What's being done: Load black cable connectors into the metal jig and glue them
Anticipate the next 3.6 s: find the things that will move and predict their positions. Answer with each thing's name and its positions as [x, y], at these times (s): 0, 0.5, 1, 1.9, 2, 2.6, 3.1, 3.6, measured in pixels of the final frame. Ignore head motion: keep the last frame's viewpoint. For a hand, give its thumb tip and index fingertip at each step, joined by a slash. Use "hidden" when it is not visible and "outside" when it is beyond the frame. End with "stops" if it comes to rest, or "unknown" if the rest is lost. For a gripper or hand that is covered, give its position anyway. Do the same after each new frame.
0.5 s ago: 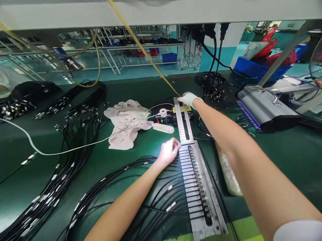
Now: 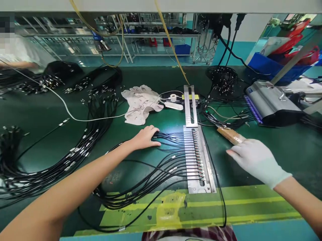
bundle of black cables with connectors: [131, 171] [127, 174] [139, 161] [130, 164] [129, 165] [132, 152] [133, 139] [131, 135]
long plastic-wrapped brown block: [235, 138] [245, 145] stops
left hand: [160, 145]/[160, 132] [159, 143]/[155, 141] [170, 129]/[164, 137] [162, 182]/[157, 179] [163, 183]/[158, 180] [164, 164]/[152, 170] [153, 149]/[141, 156] [169, 148]/[167, 123]
right hand: [227, 154]/[232, 158] [202, 131]/[198, 129] [204, 128]/[200, 126] [203, 129]/[200, 128] [203, 129]/[200, 128] [200, 132]/[198, 128] stops

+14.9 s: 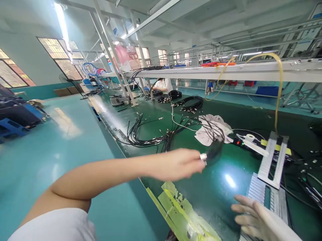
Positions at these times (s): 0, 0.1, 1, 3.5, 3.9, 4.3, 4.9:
bundle of black cables with connectors: [214, 147] [226, 184] [219, 228] [175, 169] [193, 173] [189, 171] [182, 174]
left hand: [205, 167]/[200, 175] [206, 215]/[199, 224] [219, 214]/[222, 208] unknown
right hand: [250, 193]/[231, 196] [242, 188]/[222, 193] [257, 185]/[244, 173] outside outside [303, 190]/[291, 182] [280, 196]/[278, 183]

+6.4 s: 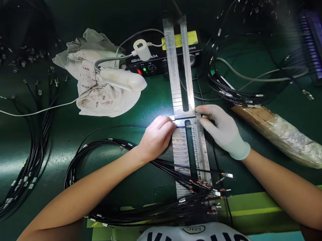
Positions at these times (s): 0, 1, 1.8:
left hand: [172, 129]/[176, 131] [170, 131]/[178, 129] [166, 145]/[175, 135]

